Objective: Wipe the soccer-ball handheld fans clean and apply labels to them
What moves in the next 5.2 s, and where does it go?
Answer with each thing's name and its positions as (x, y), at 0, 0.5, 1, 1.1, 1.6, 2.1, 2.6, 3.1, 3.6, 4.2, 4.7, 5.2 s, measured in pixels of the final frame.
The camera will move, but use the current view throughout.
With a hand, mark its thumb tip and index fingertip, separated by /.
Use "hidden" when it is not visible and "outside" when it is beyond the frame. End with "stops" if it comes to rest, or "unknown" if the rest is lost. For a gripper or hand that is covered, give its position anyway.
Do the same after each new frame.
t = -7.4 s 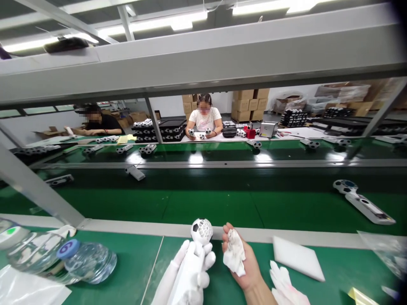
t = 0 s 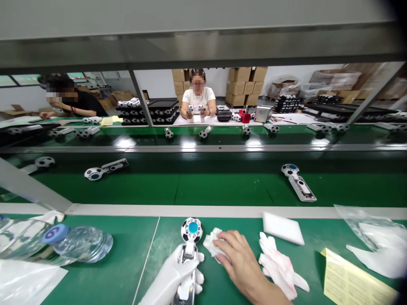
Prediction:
white wiping cloth: (214, 242) (196, 249) (192, 246) (207, 246) (208, 238) (210, 234) (212, 229) (212, 228) (212, 227) (210, 230) (208, 232) (203, 262)
right hand: (222, 253)/(213, 244) (200, 245)/(194, 250) (203, 245)/(196, 252) (210, 236)/(205, 245) (209, 230)/(207, 235) (196, 240)/(190, 243) (212, 226)/(212, 229) (201, 235)/(196, 237) (209, 221)/(207, 224) (205, 238)/(197, 239) (205, 222)/(204, 224) (199, 246)/(196, 259)

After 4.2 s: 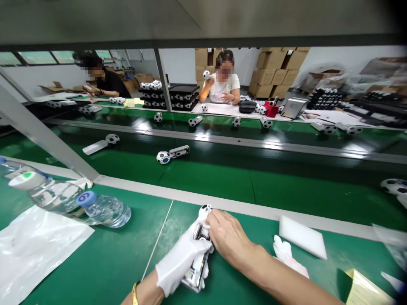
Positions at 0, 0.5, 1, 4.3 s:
white wiping cloth: (223, 222) (221, 225) (213, 251) (229, 236)
right hand: (216, 227)/(208, 227) (220, 212)/(217, 214) (210, 234)/(207, 245) (219, 223)/(212, 229)

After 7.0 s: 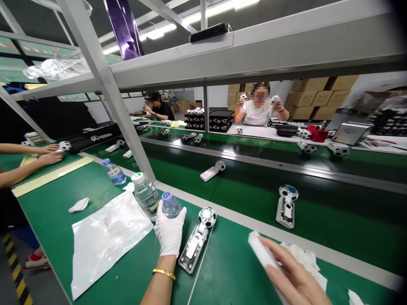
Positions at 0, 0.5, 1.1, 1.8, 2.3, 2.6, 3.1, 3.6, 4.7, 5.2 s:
soccer-ball handheld fan: (198, 239) (198, 239) (198, 239) (198, 239) (198, 239) (201, 235) (224, 249) (239, 262) (230, 268) (230, 270)
white rectangular sponge: (268, 264) (220, 256) (218, 265) (216, 265) (222, 233) (217, 227) (245, 234) (269, 252) (254, 263) (255, 261)
small clear bottle with blue cap: (170, 212) (182, 239) (186, 252) (182, 251) (160, 241) (146, 234) stops
left hand: (183, 208)/(162, 200) (183, 243)/(182, 218) (169, 257)/(188, 231) (170, 253)/(183, 230) unknown
right hand: (262, 259)/(254, 240) (223, 242)/(217, 230) (220, 245)/(216, 238) (218, 247)/(214, 239) (223, 238)/(220, 224) (223, 235)/(214, 224) (250, 246)/(239, 231) (275, 269)/(261, 248) (264, 293)/(243, 271) (263, 291)/(243, 270)

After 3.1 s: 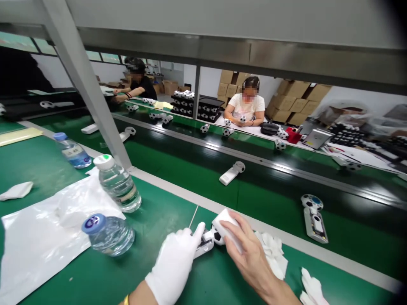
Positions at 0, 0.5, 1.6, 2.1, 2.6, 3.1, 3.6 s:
soccer-ball handheld fan: (203, 242) (217, 255) (208, 262) (207, 263) (211, 263) (210, 260) (209, 249)
white rectangular sponge: (228, 229) (247, 247) (231, 258) (231, 257) (235, 259) (238, 266) (346, 276)
left hand: (194, 244)/(201, 226) (199, 250)/(216, 235) (199, 255)/(210, 244) (195, 255)/(209, 244) (194, 252)/(212, 243) (194, 254)/(209, 241) (204, 245)/(210, 229)
right hand: (230, 239)/(221, 224) (251, 260)/(241, 241) (239, 285)/(221, 265) (239, 283)/(222, 264) (239, 290)/(231, 276) (249, 294)/(230, 275) (345, 283)/(341, 264)

